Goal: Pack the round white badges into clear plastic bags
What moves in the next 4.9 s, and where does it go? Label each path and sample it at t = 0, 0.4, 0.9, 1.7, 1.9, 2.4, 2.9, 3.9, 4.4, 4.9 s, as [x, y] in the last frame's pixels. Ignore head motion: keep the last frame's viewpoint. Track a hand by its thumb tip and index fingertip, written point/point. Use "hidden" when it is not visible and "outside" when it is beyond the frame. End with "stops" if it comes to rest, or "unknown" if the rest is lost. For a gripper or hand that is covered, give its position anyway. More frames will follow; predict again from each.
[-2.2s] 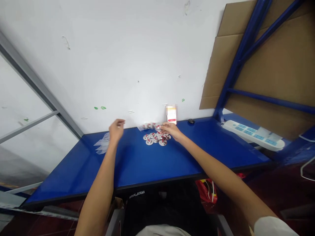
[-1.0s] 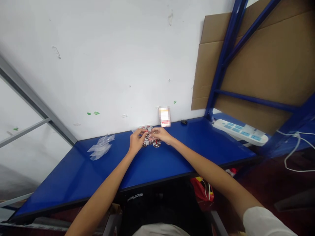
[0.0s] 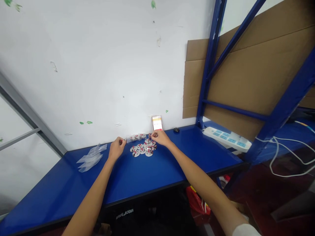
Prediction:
round white badge with red print: [124, 141] [128, 142] [130, 143] [131, 147] [132, 147] [131, 147] [132, 147] [129, 145] [129, 144] [131, 145]
left hand: [125, 141]/[124, 143] [127, 142]/[127, 145] [128, 144]/[128, 145] stops

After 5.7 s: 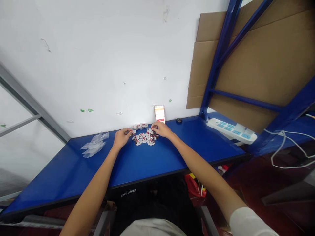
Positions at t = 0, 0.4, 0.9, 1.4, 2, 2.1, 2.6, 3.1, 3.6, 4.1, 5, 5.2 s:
round white badge with red print: [133, 132] [136, 132] [138, 135] [138, 136] hidden hidden hidden hidden hidden hidden hidden hidden
left hand: [132, 131]/[133, 132] [137, 132]/[138, 131] [140, 133]/[142, 133] [138, 135]/[140, 136] [131, 129]/[133, 130] [129, 129]/[130, 128] [130, 132]/[133, 128] [129, 129]/[131, 129] [129, 129]/[131, 129] [129, 129]/[130, 129] [128, 127]/[130, 128] [127, 126]/[129, 126]

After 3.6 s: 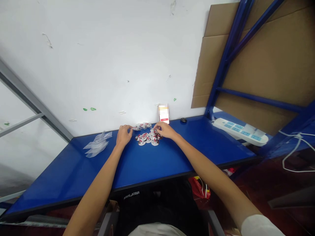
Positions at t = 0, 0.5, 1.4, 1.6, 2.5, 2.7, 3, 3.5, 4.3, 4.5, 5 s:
small clear plastic bag: [136, 128] [136, 128] [135, 127] [134, 128] [143, 124] [144, 125] [145, 125] [145, 126] [149, 123] [150, 122] [152, 124]
round white badge with red print: [137, 128] [137, 128] [136, 128] [134, 129] [147, 126] [148, 126] [149, 127] [146, 128] [140, 131] [139, 129] [138, 128]
left hand: [132, 129]/[134, 129] [132, 129]/[134, 129] [132, 127]/[133, 127] [131, 126]/[132, 126] [138, 126]/[139, 127] [138, 127]/[141, 127] [141, 129]/[143, 128] [143, 130]/[143, 129] [138, 128]/[137, 127] [138, 128]/[137, 125] [141, 127]/[138, 126]
right hand: [158, 130]/[154, 130] [158, 130]/[154, 130] [158, 130]/[154, 130] [158, 130]/[154, 130] [148, 126]/[150, 129] [149, 125]/[151, 128] [150, 124]/[152, 127] [151, 123]/[153, 125] [160, 115]/[161, 117] stops

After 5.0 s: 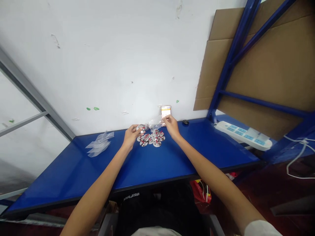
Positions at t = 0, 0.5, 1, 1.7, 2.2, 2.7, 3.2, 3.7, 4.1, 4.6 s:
round white badge with red print: [140, 128] [143, 129] [144, 129] [146, 129] [141, 130] [140, 130] [139, 131] [141, 134] [144, 135] hidden
left hand: [143, 128]/[141, 126] [144, 128]/[143, 128] [146, 130]/[146, 127] [149, 131]/[148, 128] [140, 126]/[141, 128] [139, 128]/[140, 128] [137, 129]/[138, 128] [140, 129]/[142, 127] [144, 132]/[147, 131] unknown
right hand: [163, 119]/[164, 120] [161, 121]/[163, 122] [157, 130]/[157, 128] [151, 133]/[150, 132] [153, 132]/[153, 133] [153, 135]/[152, 136] [154, 135]/[152, 135] [154, 136]/[152, 136] [152, 138]/[150, 137] [158, 130]/[153, 125]

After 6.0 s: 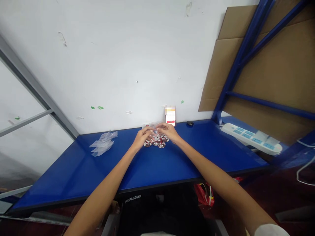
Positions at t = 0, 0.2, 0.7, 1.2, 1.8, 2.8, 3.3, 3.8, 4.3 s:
small clear plastic bag: [154, 130] [154, 131] [154, 133] [156, 134] [155, 135] [154, 136] [153, 136] [110, 123] [120, 131]
left hand: [154, 132]/[155, 131] [157, 137]/[156, 130] [154, 132]/[152, 132] [150, 132]/[153, 132] [154, 133]/[152, 131] [152, 132]/[152, 133] [150, 131]/[150, 131] [107, 124]/[105, 124] [130, 128]/[128, 127]
right hand: [157, 129]/[156, 128] [157, 129]/[156, 127] [155, 133]/[155, 131] [160, 130]/[157, 130] [155, 133]/[155, 130] [155, 133]/[155, 130] [157, 131]/[156, 130] [163, 128]/[160, 127] [163, 128]/[160, 128]

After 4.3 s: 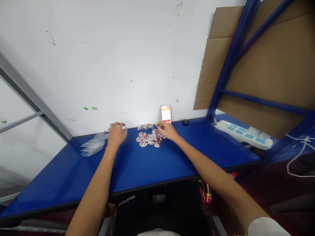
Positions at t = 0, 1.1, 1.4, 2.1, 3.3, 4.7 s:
small clear plastic bag: [142, 127] [142, 127] [135, 128] [145, 129] [151, 129] [154, 127]
round white badge with red print: [143, 127] [143, 127] [135, 128] [148, 131] [152, 132] [144, 132]
left hand: [125, 128]/[123, 127] [135, 134]/[142, 128] [133, 127]/[136, 124] [142, 126]/[140, 122] [147, 135]/[148, 129] [142, 133]/[143, 129]
right hand: [159, 128]/[156, 127] [157, 129]/[153, 129] [157, 129]/[153, 129] [150, 130]/[150, 123] [156, 124]/[155, 124] [162, 119]/[164, 117]

